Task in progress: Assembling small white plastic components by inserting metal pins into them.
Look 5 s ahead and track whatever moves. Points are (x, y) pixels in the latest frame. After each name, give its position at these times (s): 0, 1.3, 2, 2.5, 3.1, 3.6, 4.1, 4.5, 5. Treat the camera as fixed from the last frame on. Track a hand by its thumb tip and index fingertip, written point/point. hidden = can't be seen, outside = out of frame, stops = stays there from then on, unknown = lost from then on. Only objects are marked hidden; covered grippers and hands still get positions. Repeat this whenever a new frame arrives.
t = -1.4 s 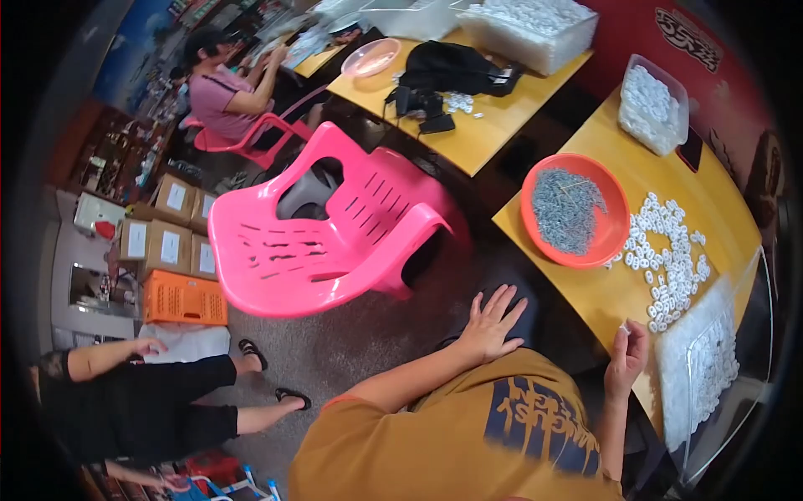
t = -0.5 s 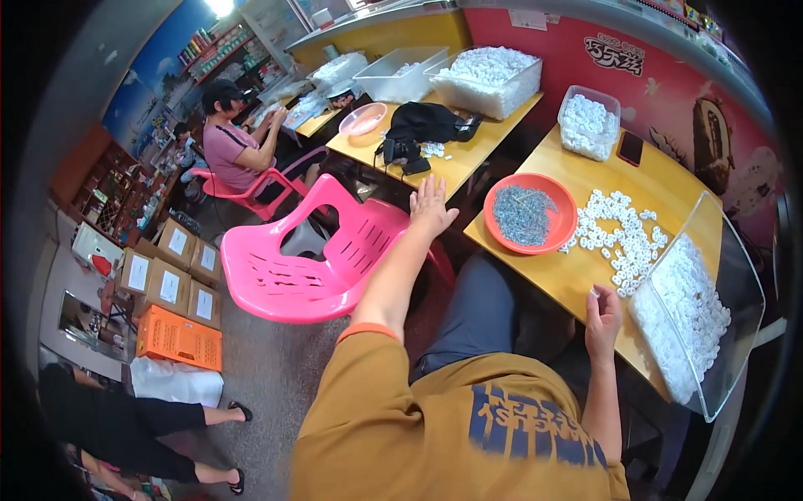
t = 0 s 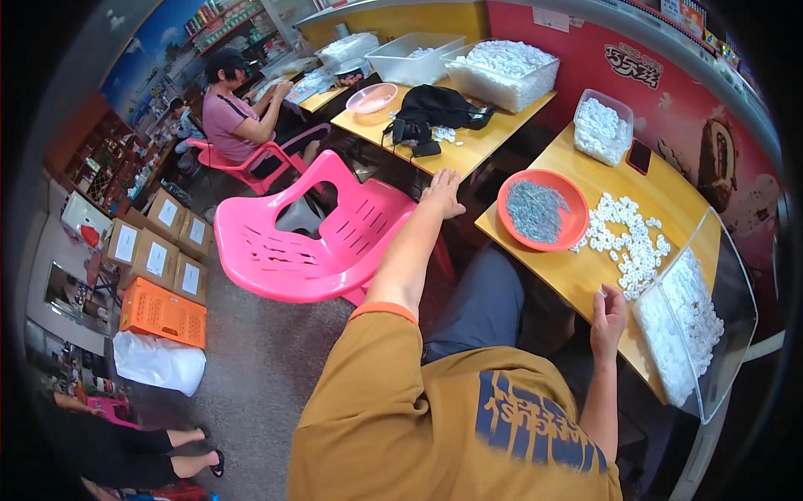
white plastic cord lock: (602, 292) hidden (604, 296) (599, 299) (596, 303) (595, 308) (598, 307) stops
right hand: (599, 295)/(601, 290) (605, 296)/(608, 288) (602, 299)/(605, 293) (595, 304)/(599, 298) (593, 306)/(598, 299) (590, 312)/(596, 304) (593, 311)/(598, 306) (592, 307)/(596, 301) (599, 309)/(603, 301)

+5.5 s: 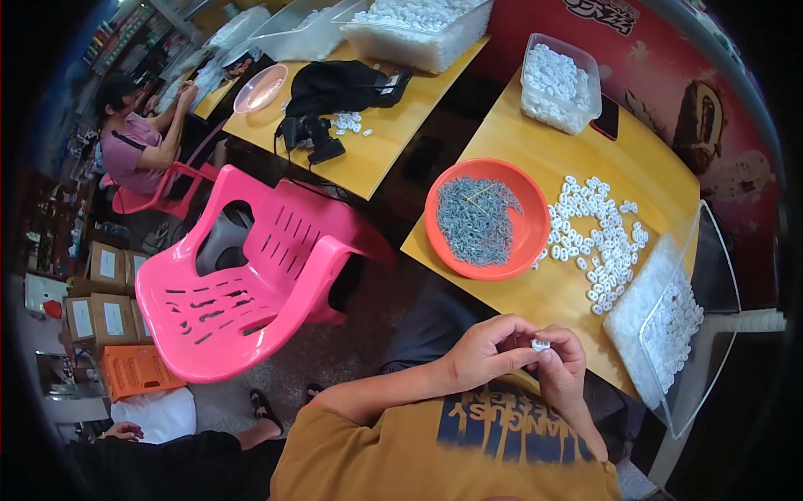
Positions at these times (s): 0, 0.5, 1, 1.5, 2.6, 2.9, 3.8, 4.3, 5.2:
white plastic cord lock: (540, 346) (533, 344) (537, 341) hidden (582, 127) hidden hidden hidden hidden
left hand: (533, 355)/(535, 339) (526, 347)/(530, 338) (530, 341)/(532, 339) (524, 335)/(530, 333) (580, 130)/(578, 125) (583, 173)/(581, 163) outside/(644, 491) outside/(628, 497) outside
right hand: (543, 355)/(540, 338) (541, 348)/(532, 334) (545, 346)/(536, 334) (534, 347)/(538, 327) (551, 336)/(555, 326) (551, 337)/(554, 327) (454, 337)/(446, 344) (459, 342)/(457, 350) (463, 354)/(456, 361)

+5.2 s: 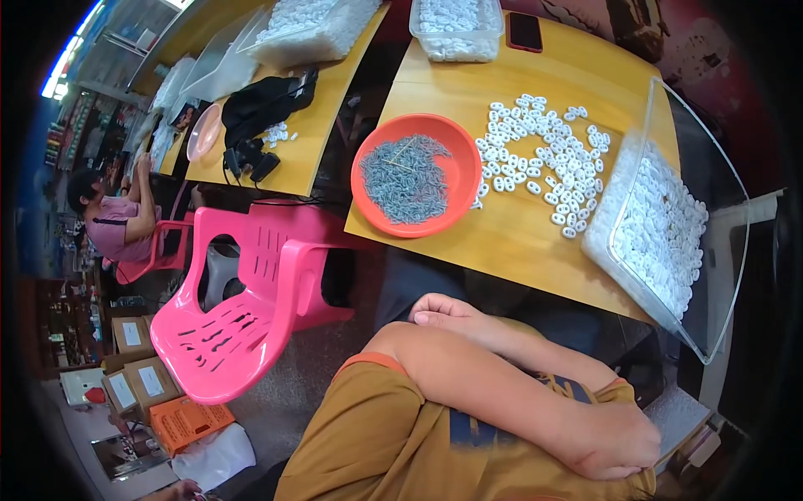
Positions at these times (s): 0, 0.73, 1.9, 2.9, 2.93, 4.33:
left hand: (628, 472)/(630, 462) (620, 458)/(620, 448) (528, 223)/(534, 196) (532, 191)/(537, 186) (534, 189)/(537, 185) (494, 278)/(497, 268)
right hand: (419, 317)/(416, 324) (423, 316)/(421, 325) (538, 278)/(544, 268) (534, 280)/(543, 279) (533, 281)/(541, 280) (518, 278)/(516, 266)

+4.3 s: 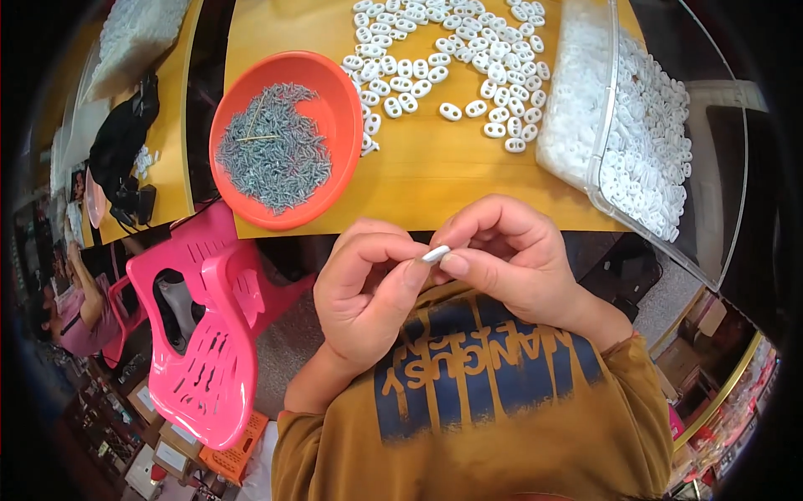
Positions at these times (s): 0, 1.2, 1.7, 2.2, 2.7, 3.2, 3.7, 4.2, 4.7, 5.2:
small white plastic insert: (435, 253) (453, 238) (456, 210) (461, 195) (454, 196) (456, 195) (380, 228) (403, 286) (402, 308) (397, 307)
small metal spring pin: hidden hidden hidden hidden hidden hidden (316, 219) (376, 269) (388, 296) (384, 300)
left hand: (420, 264)/(418, 252) (385, 239)/(386, 235) (288, 212)/(310, 217) (327, 237)/(337, 237) (307, 153)/(305, 142) (288, 157)/(285, 149) (298, 222)/(302, 204) (361, 271)/(360, 248) (374, 301)/(368, 283) (374, 308)/(362, 288)
right hand: (454, 262)/(445, 243) (463, 245)/(458, 237) (465, 218)/(462, 208) (470, 199)/(470, 192) (468, 200)/(466, 193) (468, 199)/(466, 191) (394, 234)/(385, 203) (422, 294)/(414, 276) (421, 312)/(412, 302) (416, 310)/(406, 302)

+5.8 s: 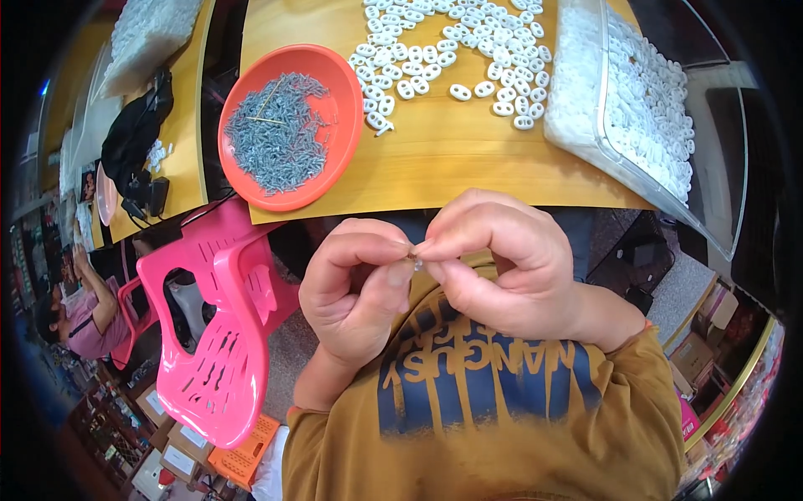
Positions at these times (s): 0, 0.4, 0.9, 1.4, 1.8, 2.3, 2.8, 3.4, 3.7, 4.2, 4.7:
small white plastic insert: (418, 263) (412, 262) (417, 255) (419, 243) (406, 239) (389, 225) (369, 242) (370, 246) (395, 246) (422, 255) (424, 255)
small metal spring pin: (410, 256) (402, 257) (405, 251) (404, 243) (399, 233) (383, 219) (367, 232) (367, 238) (401, 234) (436, 243) (434, 247)
white oval two-hole plastic shell: (460, 91) (460, 91) (460, 91) (460, 91) (460, 91) (460, 91) (456, 91) (436, 109) (438, 184) (446, 226) (446, 238)
left hand: (399, 265)/(391, 255) (395, 263)/(387, 249) (399, 257)/(396, 244) (408, 258)/(402, 239) (403, 253)/(396, 240) (376, 237)/(376, 221) (349, 250)/(357, 236) (352, 250)/(356, 237) (375, 248)/(377, 226) (406, 254)/(405, 234) (409, 257)/(403, 233)
right hand: (440, 264)/(433, 255) (437, 259)/(431, 252) (441, 253)/(435, 249) (437, 244)/(425, 231) (433, 247)/(418, 231) (443, 191)/(434, 173) (476, 108)/(467, 89) (451, 115)/(442, 103) (455, 172)/(424, 155) (468, 228)/(427, 200) (466, 247)/(426, 217)

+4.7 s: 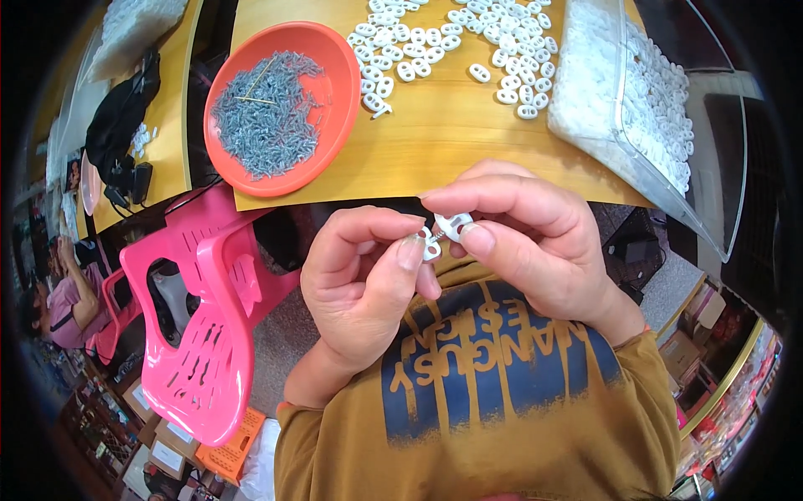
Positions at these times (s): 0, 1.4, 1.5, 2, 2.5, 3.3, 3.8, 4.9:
small white plastic insert: (428, 244) (443, 260) (444, 263) (454, 260) (454, 267) (456, 276) (458, 267) outside
small metal spring pin: (439, 235) (448, 252) (448, 253) (455, 246) hidden hidden hidden hidden
white oval two-hole plastic shell: (454, 225) (451, 247) (449, 248) (456, 242) (456, 255) (458, 264) (459, 256) outside
left hand: (410, 246)/(405, 220) (430, 272)/(427, 220) (429, 270)/(430, 217) (434, 275)/(429, 220) (440, 284)/(432, 241) (446, 296)/(432, 256) (450, 286)/(439, 250) outside
right hand: (474, 236)/(432, 203) (461, 278)/(440, 230) (457, 295)/(435, 232) (462, 275)/(441, 225) (466, 279)/(441, 239) (462, 289)/(441, 247) (467, 280)/(445, 239) (484, 153)/(484, 139)

